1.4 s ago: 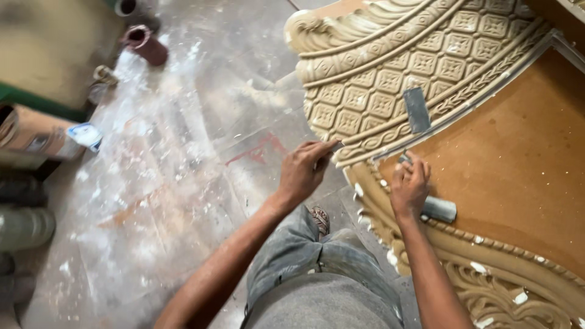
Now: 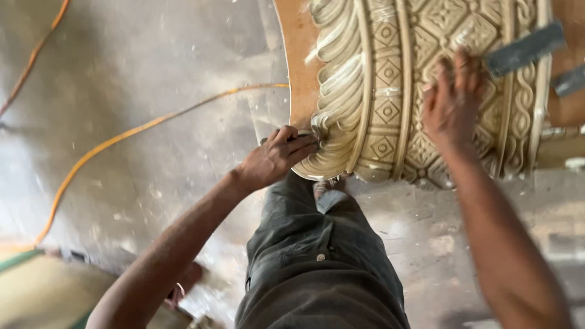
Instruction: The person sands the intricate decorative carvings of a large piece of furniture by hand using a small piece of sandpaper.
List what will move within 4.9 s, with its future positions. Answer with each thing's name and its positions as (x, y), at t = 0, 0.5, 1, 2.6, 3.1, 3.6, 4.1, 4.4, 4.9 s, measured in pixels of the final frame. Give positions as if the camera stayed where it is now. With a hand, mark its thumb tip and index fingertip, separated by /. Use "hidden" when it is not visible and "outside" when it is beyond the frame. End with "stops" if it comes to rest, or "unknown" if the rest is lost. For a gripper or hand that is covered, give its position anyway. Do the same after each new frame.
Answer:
folded dark grey sandpaper: (306, 136) (341, 120) (344, 130) (353, 146) (344, 136) (348, 124) (345, 99) (347, 109) (350, 113)
left hand: (294, 155)/(318, 144) (328, 121)/(349, 130) (325, 123)/(350, 135) (333, 150)/(353, 151) (324, 130)/(350, 146) (324, 116)/(342, 133) (326, 104)/(351, 124) (322, 114)/(350, 134) (338, 112)/(353, 138)
right hand: (429, 88)/(439, 66) (431, 119)/(445, 101) (432, 140)/(447, 122) unknown

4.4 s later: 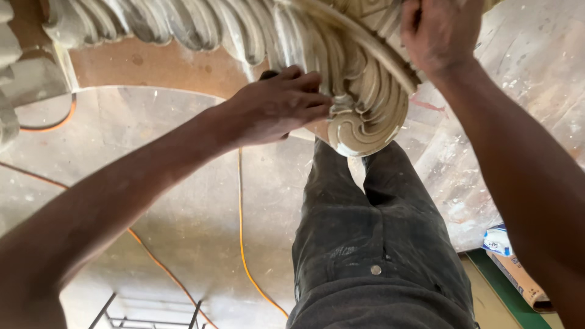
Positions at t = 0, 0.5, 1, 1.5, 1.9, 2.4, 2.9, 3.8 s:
folded dark grey sandpaper: (297, 94) (304, 91) (298, 81) (306, 90) (308, 90) (304, 93) (320, 94) (314, 101)
left hand: (287, 126)/(328, 108) (295, 106)/(337, 101) (277, 107)/(299, 98) (286, 99)/(309, 100) (294, 101)/(321, 108) (281, 110)/(315, 114) (295, 119)/(329, 114) (279, 118)/(316, 117)

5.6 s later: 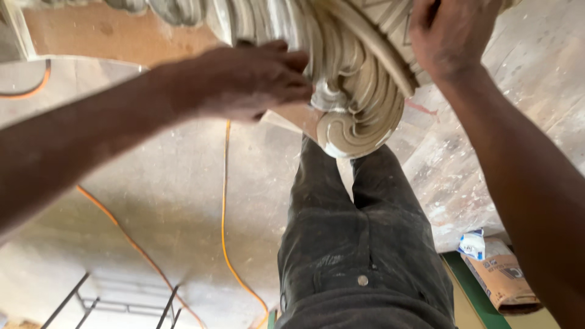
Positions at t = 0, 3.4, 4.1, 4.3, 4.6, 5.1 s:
folded dark grey sandpaper: (283, 71) (315, 84) (316, 91) (305, 83) (307, 92) (312, 75)
left hand: (260, 97)/(296, 89) (290, 111)/(330, 104) (299, 112)/(327, 104) (286, 107)/(323, 96) (290, 117)/(331, 103) (297, 100)/(330, 85)

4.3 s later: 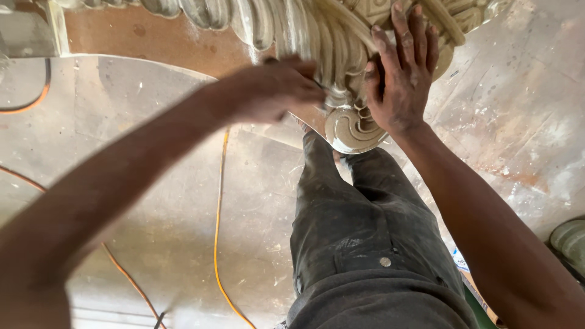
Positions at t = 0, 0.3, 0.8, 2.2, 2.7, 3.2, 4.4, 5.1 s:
folded dark grey sandpaper: (306, 89) (309, 97) (312, 82) outside outside outside (339, 69) (337, 56)
left hand: (288, 112)/(324, 101) (292, 121)/(331, 107) (297, 105)/(330, 91) outside outside outside outside outside
right hand: (372, 61)/(374, 26) (368, 62)/(375, 28) (376, 79)/(379, 42) outside outside outside (324, 66)/(345, 62) (326, 50)/(332, 41)

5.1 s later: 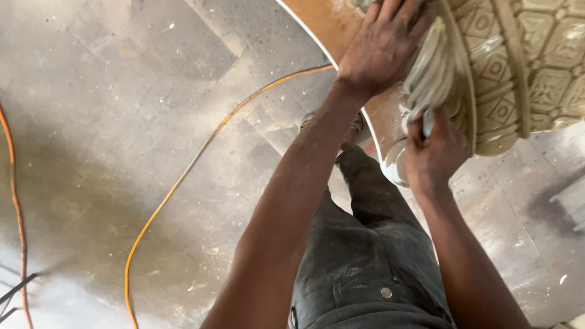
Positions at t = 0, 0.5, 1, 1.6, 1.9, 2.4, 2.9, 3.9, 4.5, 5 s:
folded dark grey sandpaper: (427, 122) (485, 140) (486, 107) (466, 119) (458, 117) (461, 123) (447, 106) (448, 127) (468, 108) (462, 103)
left hand: (418, 40)/(429, 4) (411, 43)/(424, 12) (410, 41)/(428, 6) (405, 47)/(422, 13) (406, 46)/(422, 16) (406, 45)/(423, 18) (407, 45)/(423, 15) (407, 49)/(425, 18) (409, 55)/(429, 24) (416, 47)/(430, 17)
right hand: (421, 112)/(430, 108) (453, 121)/(460, 127) (461, 108)/(471, 116) (443, 133)/(467, 108) (447, 129)/(469, 94) (449, 132)/(466, 124) (449, 112)/(449, 96) (461, 121)/(458, 109) (452, 126)/(448, 108) (454, 118)/(461, 96)

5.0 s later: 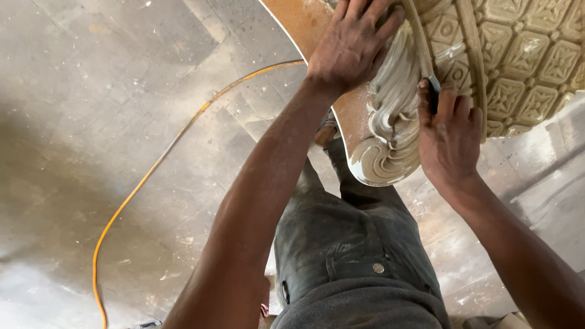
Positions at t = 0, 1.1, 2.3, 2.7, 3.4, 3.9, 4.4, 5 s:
folded dark grey sandpaper: (432, 93) (425, 113) (424, 125) (429, 136) (424, 122) (395, 125) (400, 115) (390, 109)
right hand: (425, 108)/(430, 86) (427, 133)/(411, 115) (423, 130)/(420, 110) (413, 156)/(410, 131) (410, 126)/(430, 98) (387, 137)/(393, 115) (397, 130)/(404, 109) (385, 136)/(395, 105)

